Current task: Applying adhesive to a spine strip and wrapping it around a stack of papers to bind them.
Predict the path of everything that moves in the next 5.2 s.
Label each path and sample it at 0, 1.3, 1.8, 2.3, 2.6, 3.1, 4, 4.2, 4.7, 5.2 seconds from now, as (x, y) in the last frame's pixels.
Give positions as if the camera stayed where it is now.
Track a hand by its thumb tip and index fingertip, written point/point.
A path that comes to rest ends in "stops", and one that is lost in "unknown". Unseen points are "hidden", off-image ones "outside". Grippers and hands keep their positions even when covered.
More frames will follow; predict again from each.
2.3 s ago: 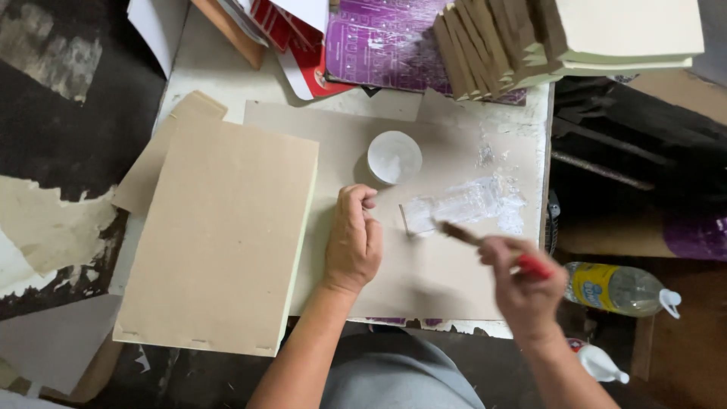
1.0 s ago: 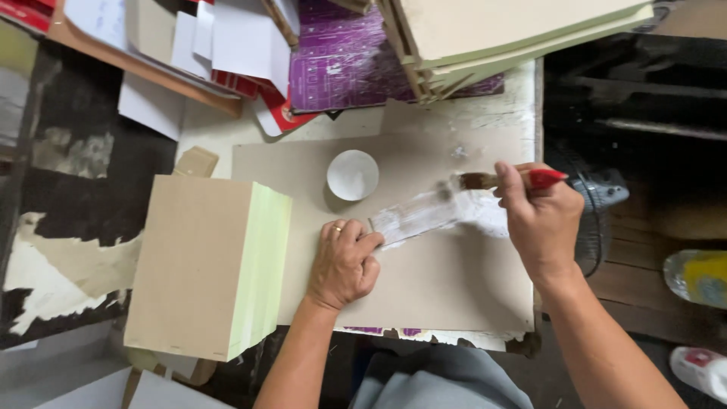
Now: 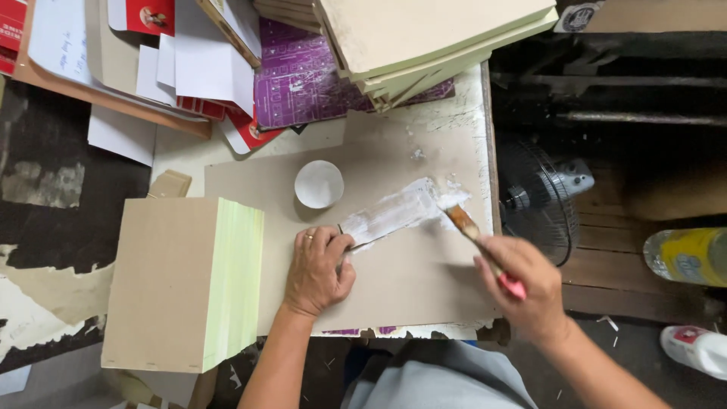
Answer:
glue brush with red-tipped handle: (479, 244) (460, 257) stops
brown paper spine strip: (389, 214) (361, 224) (431, 207) (471, 214) (489, 215) (533, 252) (347, 350) (308, 366) (325, 357) (340, 366)
left hand: (348, 261)/(348, 241) (343, 267)/(341, 234) (338, 263)/(342, 251) (338, 263)/(341, 250) (337, 265)/(335, 246) (475, 282)/(482, 257) outside (158, 406)/(188, 403) (143, 377)/(190, 361) (154, 371)/(182, 328)
right hand: (479, 257)/(480, 236) (366, 235)/(366, 218) (441, 216)/(454, 204) (488, 235)/(500, 230) (500, 240)/(509, 228) (560, 296)/(560, 272) (413, 326)/(415, 318) (343, 356)/(359, 346) (390, 347)/(404, 351) (421, 360)/(436, 353)

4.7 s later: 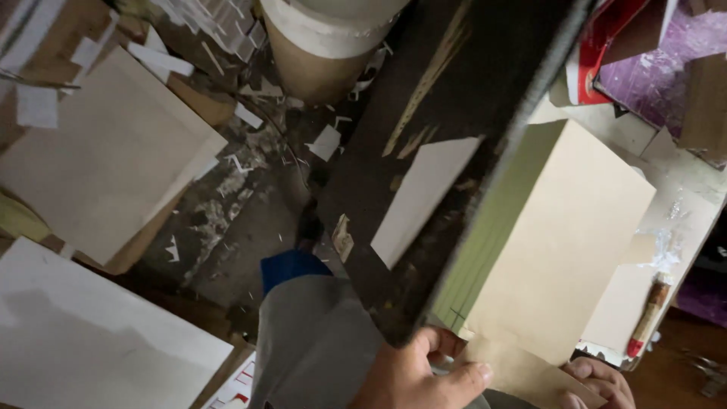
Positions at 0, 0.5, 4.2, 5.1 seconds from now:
brown paper spine strip: (528, 373) (520, 379) (390, 346) (504, 374)
stapled paper pad with tan cover: (562, 244) (562, 244) (454, 238) (597, 289)
left hand: (481, 368)/(470, 347) (461, 354)/(431, 289) (298, 294)/(314, 275) (469, 408)/(505, 371)
right hand: (570, 382)/(576, 389) (562, 392)/(568, 390) (491, 370)/(499, 379) outside/(571, 393)

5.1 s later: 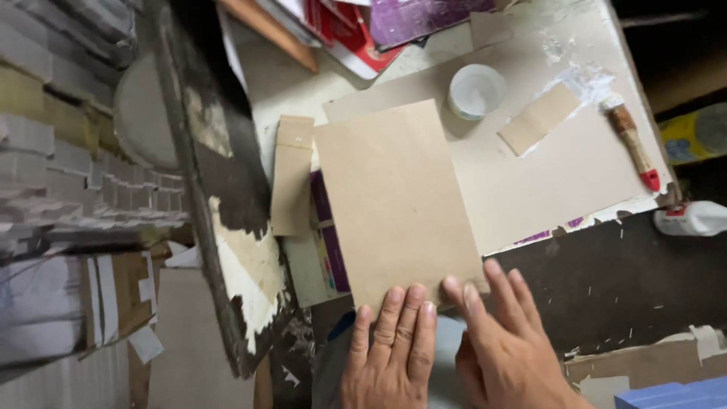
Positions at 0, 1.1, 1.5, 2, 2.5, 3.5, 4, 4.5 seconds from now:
brown paper spine strip: (432, 304) (428, 301) (429, 298) (438, 303) (438, 306) (434, 309) (442, 303) (452, 287)
stapled paper pad with tan cover: (398, 204) (417, 208) (409, 207) (413, 218) (397, 217) (404, 223) (393, 219) (395, 215)
left hand: (422, 351)/(422, 304) (378, 354)/(350, 309) (370, 351)/(325, 309) (373, 353)/(335, 311) (432, 339)/(412, 272) (393, 350)/(409, 281) (425, 346)/(421, 276) (421, 316)/(424, 261)
right hand: (479, 336)/(478, 281) (488, 281)/(509, 230) (512, 287)/(534, 235) (514, 295)/(532, 245) (457, 328)/(449, 254) (496, 314)/(459, 260) (472, 328)/(447, 267) (458, 298)/(460, 228)

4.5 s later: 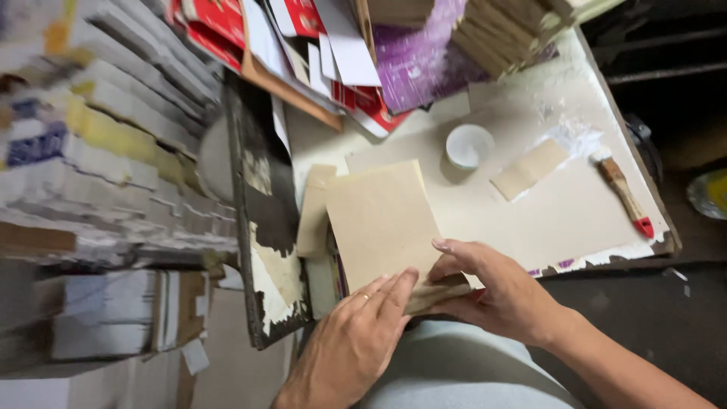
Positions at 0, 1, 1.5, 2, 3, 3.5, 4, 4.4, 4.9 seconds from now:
brown paper spine strip: (432, 295) (416, 281) (411, 261) (398, 223) (418, 251) (491, 249) (711, 218) outside outside
stapled paper pad with tan cover: (386, 233) (375, 218) (368, 209) (378, 231) (414, 236) (475, 234) (592, 201) (623, 197) outside
left hand: (404, 318)/(406, 270) (390, 306)/(399, 253) (390, 293)/(386, 233) (374, 258)/(365, 206) (397, 293)/(373, 232) (431, 312)/(401, 228) (618, 224)/(575, 184) (715, 215)/(646, 181) (509, 284)/(504, 270)
right hand: (442, 309)/(438, 245) (461, 262)/(445, 213) (405, 281)/(435, 192) (415, 217)/(417, 140) (448, 252)/(507, 124) (556, 237)/(580, 125) outside outside outside

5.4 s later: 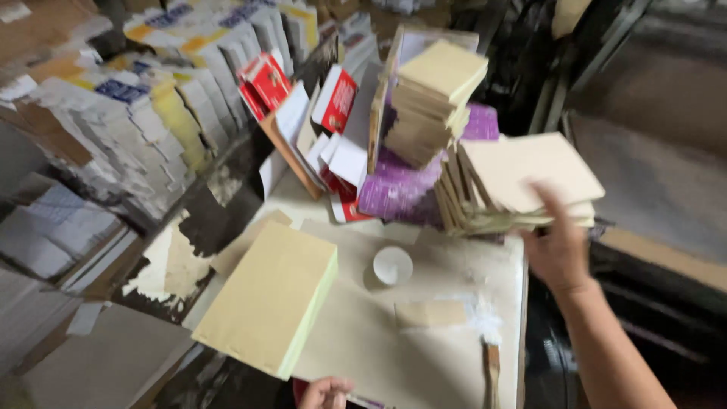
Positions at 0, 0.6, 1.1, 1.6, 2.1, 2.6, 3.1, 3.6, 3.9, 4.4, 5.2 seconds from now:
glue brush with red-tipped handle: (492, 376) (484, 351) (516, 319) (424, 231) (416, 234) (437, 220) (437, 228) (406, 225) (403, 230) (426, 233) (481, 260)
stapled paper pad with tan cover: (532, 173) (510, 145) stops
left hand: (340, 391)/(341, 381) (372, 332)/(372, 318) (396, 264)/(356, 223) (390, 254)/(360, 217) (389, 254)/(360, 217) (389, 253)/(361, 219) (390, 254)/(359, 220) (389, 256)/(356, 220) (389, 257)/(354, 220) (390, 256)/(356, 221) (369, 278)/(372, 266)
right hand: (515, 215)/(531, 185) (469, 360)/(492, 341) (508, 320)/(501, 305) (406, 224)/(410, 218) (399, 227)/(402, 223) (434, 202)/(433, 210) (440, 209)/(433, 223) (394, 218)/(399, 222) (388, 227)/(392, 223) (413, 230)/(413, 227) (483, 246)/(475, 250)

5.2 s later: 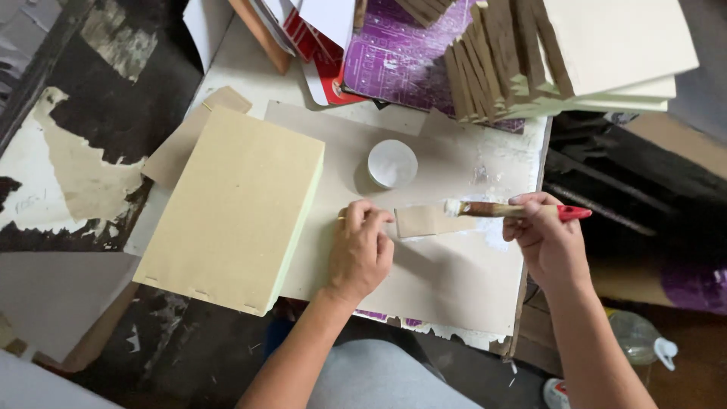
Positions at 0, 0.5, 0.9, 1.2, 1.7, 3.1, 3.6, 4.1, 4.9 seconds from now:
glue brush with red-tipped handle: (517, 210) (452, 230) (501, 228) (486, 231) (478, 222) (498, 244) (512, 237) (516, 218) (517, 234)
left hand: (380, 231)/(384, 216) (392, 242)/(401, 221) stops
right hand: (532, 201)/(518, 202) (449, 233)/(450, 226) (497, 229)/(495, 224) (491, 232)/(489, 227) (477, 227)/(473, 221) (498, 247)/(497, 242) (509, 238)/(507, 233) (508, 220)/(503, 218) (509, 236)/(512, 227)

